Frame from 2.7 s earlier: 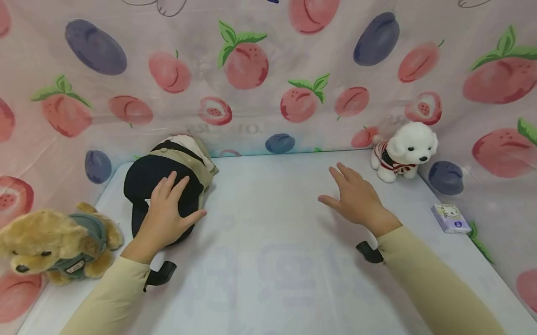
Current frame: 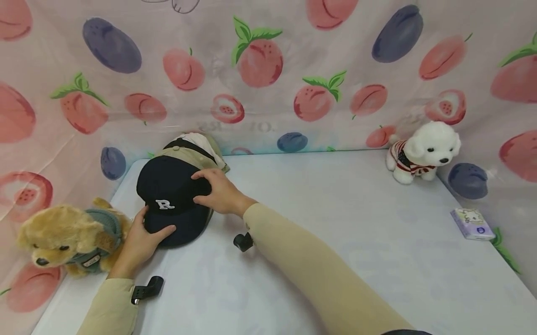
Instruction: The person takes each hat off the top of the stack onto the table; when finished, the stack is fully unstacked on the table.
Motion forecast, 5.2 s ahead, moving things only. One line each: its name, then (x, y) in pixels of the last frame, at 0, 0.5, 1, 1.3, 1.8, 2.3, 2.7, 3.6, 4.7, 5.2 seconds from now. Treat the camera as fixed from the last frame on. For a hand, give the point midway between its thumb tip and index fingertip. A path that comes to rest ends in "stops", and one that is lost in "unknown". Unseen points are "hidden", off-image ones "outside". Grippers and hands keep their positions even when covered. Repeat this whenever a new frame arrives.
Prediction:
navy cap with white R: (175, 197) (175, 202) (180, 197) (198, 194) (229, 189) (251, 186) (270, 185) (318, 177) (353, 168) (356, 164)
left hand: (163, 214) (160, 215) (162, 212) (180, 212) (209, 209) (229, 207) (246, 205) (294, 196) (330, 190) (335, 187)
right hand: (196, 188) (196, 197) (206, 189) (225, 181) (255, 173) (277, 169) (295, 167) (348, 161) (380, 149) (379, 144)

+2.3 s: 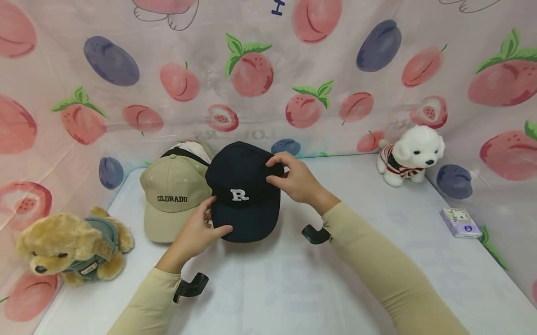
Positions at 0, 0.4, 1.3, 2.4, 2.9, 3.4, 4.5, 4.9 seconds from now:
navy cap with white R: (244, 189) (262, 187) (308, 179) (342, 171) (345, 167) (346, 166) (351, 164) (352, 163)
left hand: (225, 211) (241, 209) (288, 199) (323, 194) (327, 190) (330, 188) (339, 186) (343, 188)
right hand: (269, 173) (287, 171) (338, 164) (368, 152) (367, 148) stops

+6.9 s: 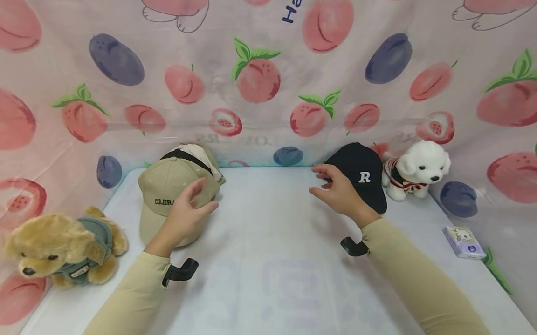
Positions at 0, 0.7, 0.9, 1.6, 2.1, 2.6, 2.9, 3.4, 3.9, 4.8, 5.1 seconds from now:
khaki COLORADO cap: (171, 197) (171, 197) (171, 197) (171, 197) (171, 197) (176, 201) (177, 203) (179, 206) (188, 200) (240, 187) (254, 185)
left hand: (213, 191) (157, 196) (151, 200) (149, 210) (153, 216) (156, 217) (157, 220) (158, 223) (168, 216) (219, 208) (234, 205)
right hand: (313, 179) (277, 183) (264, 185) (233, 189) (223, 187) (220, 193) (212, 197) (201, 197) (208, 189) (259, 171) (274, 170)

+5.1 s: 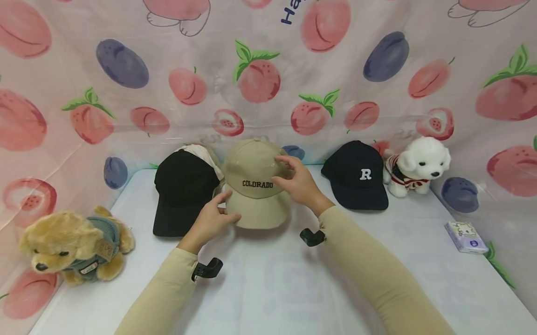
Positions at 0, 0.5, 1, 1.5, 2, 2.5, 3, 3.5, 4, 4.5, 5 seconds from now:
khaki COLORADO cap: (256, 183) (272, 178) (280, 177) (287, 177) (293, 176) (295, 177) (292, 176) (288, 177) (296, 176) stops
left hand: (237, 203) (254, 196) (263, 195) (271, 195) (277, 194) (281, 196) (279, 195) (276, 196) (284, 198) (287, 196) (287, 194)
right hand: (275, 168) (291, 165) (299, 163) (305, 163) (309, 162) (312, 161) (309, 161) (306, 162) (314, 162) (317, 161) (320, 168)

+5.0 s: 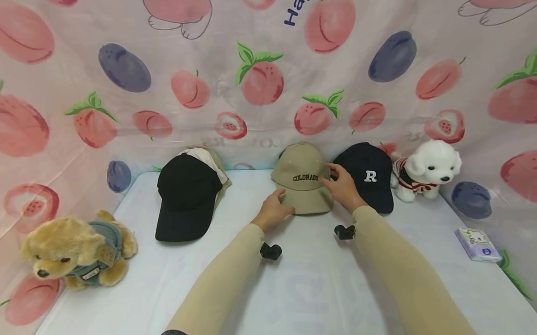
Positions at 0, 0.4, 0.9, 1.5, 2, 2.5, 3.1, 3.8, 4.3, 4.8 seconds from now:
left hand: (291, 198) (284, 193) (267, 192) (235, 194) (205, 199) (179, 199) (169, 202) (169, 202) (170, 205) (170, 206)
right hand: (324, 171) (326, 174) (318, 179) (298, 184) (280, 186) (264, 188) (250, 189) (234, 195) (231, 194) (230, 195)

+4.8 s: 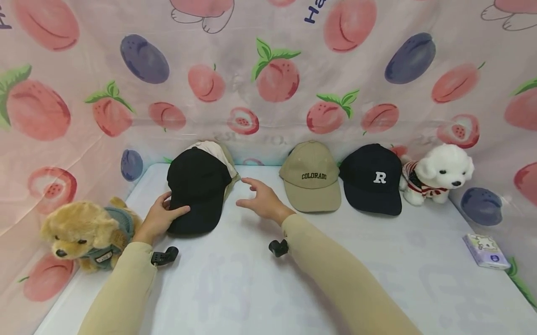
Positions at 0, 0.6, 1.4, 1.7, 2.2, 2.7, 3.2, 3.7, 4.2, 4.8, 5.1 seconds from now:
plain black cap: (197, 189) (197, 191) (202, 190) (209, 185) (227, 187) (247, 189) (269, 192) (291, 196) (313, 201) (337, 209) (352, 215)
left hand: (181, 198) (181, 200) (183, 197) (188, 193) (205, 195) (225, 199) (247, 201) (269, 203) (290, 207) (313, 216) (327, 223)
right hand: (240, 189) (227, 187) (219, 188) (228, 181) (244, 176) (266, 176) (288, 182) (311, 186) (337, 192) (362, 198) (377, 201)

